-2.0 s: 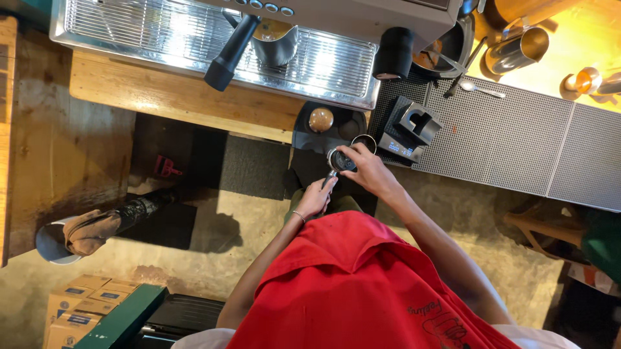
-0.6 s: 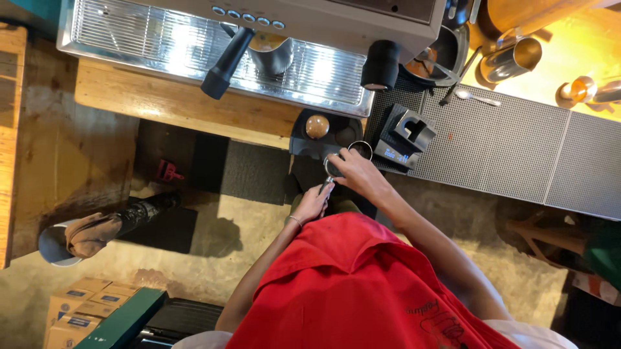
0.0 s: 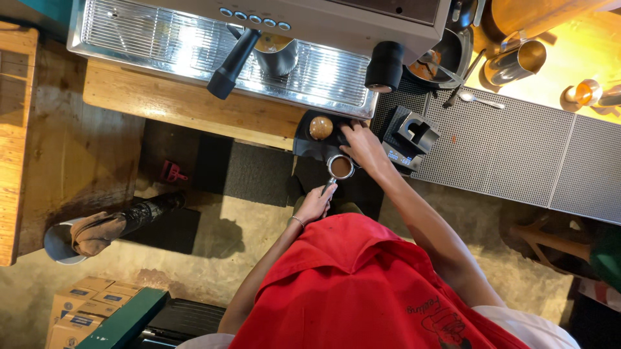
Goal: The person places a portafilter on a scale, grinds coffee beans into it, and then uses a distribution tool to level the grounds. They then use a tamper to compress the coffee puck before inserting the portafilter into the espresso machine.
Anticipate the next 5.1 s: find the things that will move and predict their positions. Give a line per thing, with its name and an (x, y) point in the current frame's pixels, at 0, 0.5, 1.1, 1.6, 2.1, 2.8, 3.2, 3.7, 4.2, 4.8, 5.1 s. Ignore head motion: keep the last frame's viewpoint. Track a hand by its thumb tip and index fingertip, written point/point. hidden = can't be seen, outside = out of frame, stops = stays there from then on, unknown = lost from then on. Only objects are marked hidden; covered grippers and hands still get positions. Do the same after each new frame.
black-handled portafilter: (332, 182) (332, 183) (331, 183) (332, 182) (331, 182) (330, 182) (327, 183) (327, 185) (332, 183) (325, 195) (300, 190)
wooden-handled tamper: (320, 127) (320, 127) (338, 150) (341, 166) (341, 167) (341, 166) (339, 165) (339, 166) (341, 167) (329, 149) (309, 132)
left hand: (334, 186)/(330, 201) (334, 186)/(330, 201) (334, 186)/(330, 200) (335, 186)/(331, 200) (334, 186)/(330, 200) (332, 175)/(328, 200) (332, 177)/(330, 200) (333, 177)/(331, 200) (337, 179)/(333, 205) (326, 192)/(323, 214) (300, 188)/(299, 212)
right hand: (344, 149)/(343, 128) (320, 144)/(327, 113) (334, 160)/(332, 138) (338, 177)/(336, 156) (340, 181)/(335, 160) (329, 173)/(343, 164) (329, 169)/(339, 171) (329, 172)/(336, 171) (328, 177)/(341, 164) (330, 160)/(322, 137) (309, 140)/(303, 121)

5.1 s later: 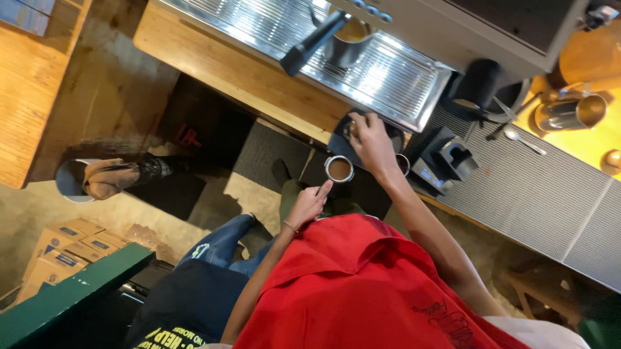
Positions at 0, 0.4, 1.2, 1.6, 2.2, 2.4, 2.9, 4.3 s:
black-handled portafilter: (329, 183) (300, 159) (269, 101) (232, 64) outside outside outside outside
left hand: (331, 182)/(323, 205) (302, 147)/(290, 176) (261, 93)/(258, 129) (238, 84)/(222, 92) outside outside outside outside
right hand: (351, 136)/(351, 116) (299, 127)/(303, 118) (261, 117)/(263, 119) (263, 99)/(259, 101) (228, 73)/(226, 74) (220, 75)/(217, 73) (216, 48)/(212, 46) (231, 50)/(227, 46)

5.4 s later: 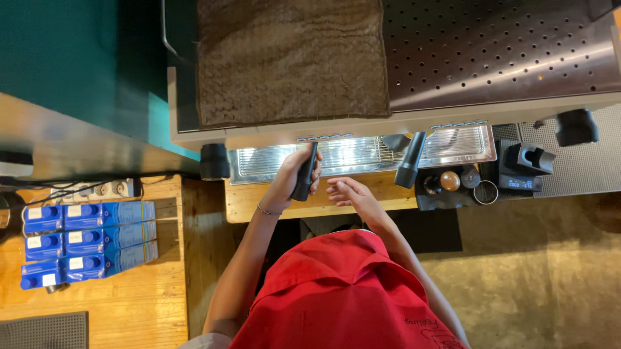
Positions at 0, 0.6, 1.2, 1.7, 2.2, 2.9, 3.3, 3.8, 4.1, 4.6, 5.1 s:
small steel pitcher: (397, 142) (397, 142) (389, 145) (343, 146) (325, 150) stops
left hand: (313, 145)/(321, 158) (374, 155)/(367, 143) (376, 145)/(371, 140) (311, 149)/(315, 142) (283, 145)/(286, 136) (303, 149)/(296, 164) (309, 141)/(302, 168) (319, 149)/(322, 174) (365, 190)/(366, 204) (383, 182)/(390, 184) (371, 175)/(380, 177)
right hand: (339, 183)/(328, 181) (413, 161)/(414, 155) (424, 140)/(423, 129) (364, 143)/(364, 131) (338, 147)/(340, 135) (324, 162)/(316, 162) (326, 169)/(318, 170) (352, 172)/(343, 173) (378, 173)/(368, 173) (417, 169)/(406, 172) (411, 136)/(398, 140)

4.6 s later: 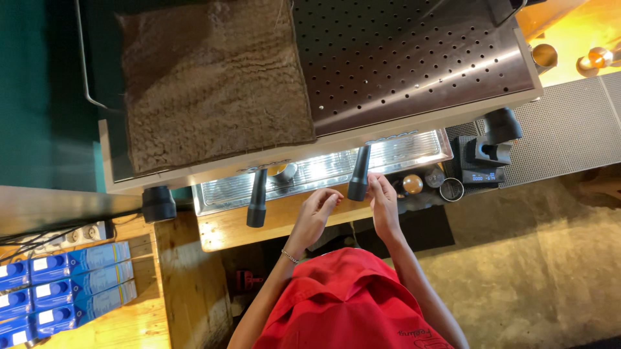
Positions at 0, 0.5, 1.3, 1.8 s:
black-handled portafilter: (362, 164) (360, 167) (340, 175) (338, 178)
left hand: (336, 196)/(344, 197) (324, 191)/(335, 192) (322, 167)/(332, 170) (312, 173)/(324, 168)
right hand: (372, 177)/(363, 181) (358, 149)/(347, 153) (347, 157)/(351, 171) (337, 158)/(338, 167)

